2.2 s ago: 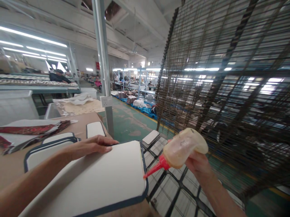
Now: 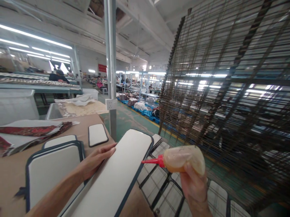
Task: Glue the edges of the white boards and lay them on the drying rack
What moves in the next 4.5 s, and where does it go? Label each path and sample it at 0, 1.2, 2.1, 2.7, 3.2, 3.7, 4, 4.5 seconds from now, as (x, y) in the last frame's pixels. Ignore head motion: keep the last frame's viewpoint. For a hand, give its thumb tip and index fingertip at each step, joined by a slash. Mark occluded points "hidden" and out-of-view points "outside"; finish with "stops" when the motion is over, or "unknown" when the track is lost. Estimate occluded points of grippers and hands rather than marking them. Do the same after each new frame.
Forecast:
glue squeeze bottle with red nozzle: (180, 159) (172, 170) (172, 182) (175, 183) (175, 192) (175, 147) (186, 152) (208, 151)
long white board with dark trim: (116, 178) (111, 180) (113, 179) (115, 173) (117, 168) (130, 171) (141, 172) (160, 179)
left hand: (118, 150)/(121, 145) (120, 141)/(123, 137) (121, 138)/(122, 136) (121, 136)/(122, 133) (119, 133)/(120, 131) (132, 142)/(134, 141) (141, 150)/(141, 139) (160, 156)/(152, 143)
right hand: (186, 160)/(190, 149) (177, 170)/(181, 156) (178, 183)/(180, 165) (180, 186)/(183, 161) (182, 190)/(179, 170) (178, 147)/(184, 140) (192, 154)/(192, 147) (214, 156)/(215, 149)

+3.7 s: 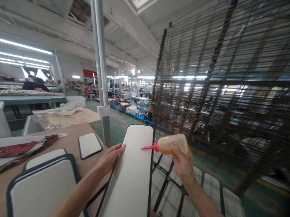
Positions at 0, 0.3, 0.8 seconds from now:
glue squeeze bottle with red nozzle: (171, 145) (181, 149) (199, 144)
long white board with dark trim: (131, 176) (143, 175) (161, 178)
left hand: (131, 146)/(132, 145) (140, 153)/(139, 142) (159, 156)/(149, 145)
right hand: (174, 145)/(178, 138) (186, 149)/(186, 143) (204, 148)/(204, 142)

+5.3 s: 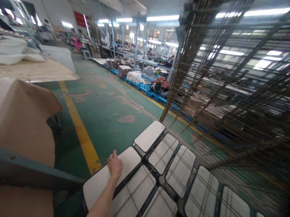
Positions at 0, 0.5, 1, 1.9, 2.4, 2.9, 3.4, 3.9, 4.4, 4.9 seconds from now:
long white board with dark trim: (111, 179) (109, 187) stops
left hand: (118, 159)/(115, 152) outside unknown

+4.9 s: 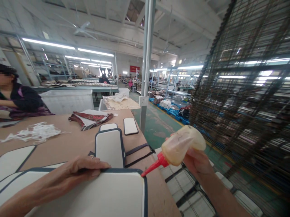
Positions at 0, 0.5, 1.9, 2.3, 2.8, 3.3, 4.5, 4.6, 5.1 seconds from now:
glue squeeze bottle with red nozzle: (181, 145) (184, 146) (196, 163) (197, 165) (195, 164) (188, 153) (177, 147) (177, 147) (178, 153)
long white board with dark trim: (97, 199) hidden (94, 206) (93, 203) (99, 188) (112, 175) (119, 175) (119, 176) (119, 180)
right hand: (188, 146)/(179, 130) (190, 146)/(184, 128) (203, 164)/(190, 141) (204, 166)/(192, 146) (201, 165)/(198, 145) (194, 155)/(198, 144) (182, 145)/(182, 139) (182, 146)/(183, 140) (183, 151)/(182, 145)

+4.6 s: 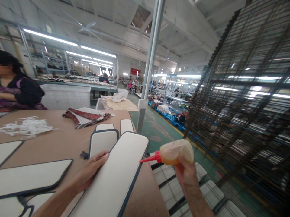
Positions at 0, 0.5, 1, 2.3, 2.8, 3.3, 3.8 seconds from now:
glue squeeze bottle with red nozzle: (175, 153) (176, 158) (183, 163) (196, 178) (196, 180) (194, 180) (193, 186)
long white board with dark trim: (113, 180) (113, 184) (116, 181) (128, 167) (128, 160) (129, 151) (130, 144)
left hand: (113, 155)/(114, 155) (117, 152)/(116, 153) (125, 145)/(122, 146) (135, 135)/(131, 136) (132, 133)/(130, 134) unknown
right hand: (180, 152)/(181, 145) (181, 157)/(180, 151) (189, 163)/(187, 154) (205, 183)/(196, 156) (203, 186)/(197, 159) (200, 182)/(198, 164) (194, 190)/(206, 179)

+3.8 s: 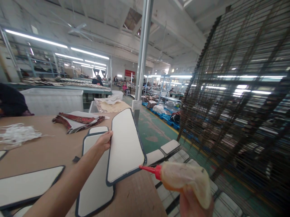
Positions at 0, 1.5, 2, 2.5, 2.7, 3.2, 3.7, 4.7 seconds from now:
glue squeeze bottle with red nozzle: (183, 178) (168, 165) (160, 173) (193, 177) (213, 155) (215, 152) (233, 161) (258, 186)
long white board with dark trim: (125, 145) hidden (140, 161) (133, 157) (132, 164) (131, 172) (138, 178) (136, 192)
right hand: (183, 182)/(194, 171) (175, 164)/(171, 159) (169, 172)/(162, 165) (202, 176)/(193, 168) (224, 157)/(219, 148) (225, 156)/(216, 140) (248, 167)/(231, 146) (278, 194)/(243, 156)

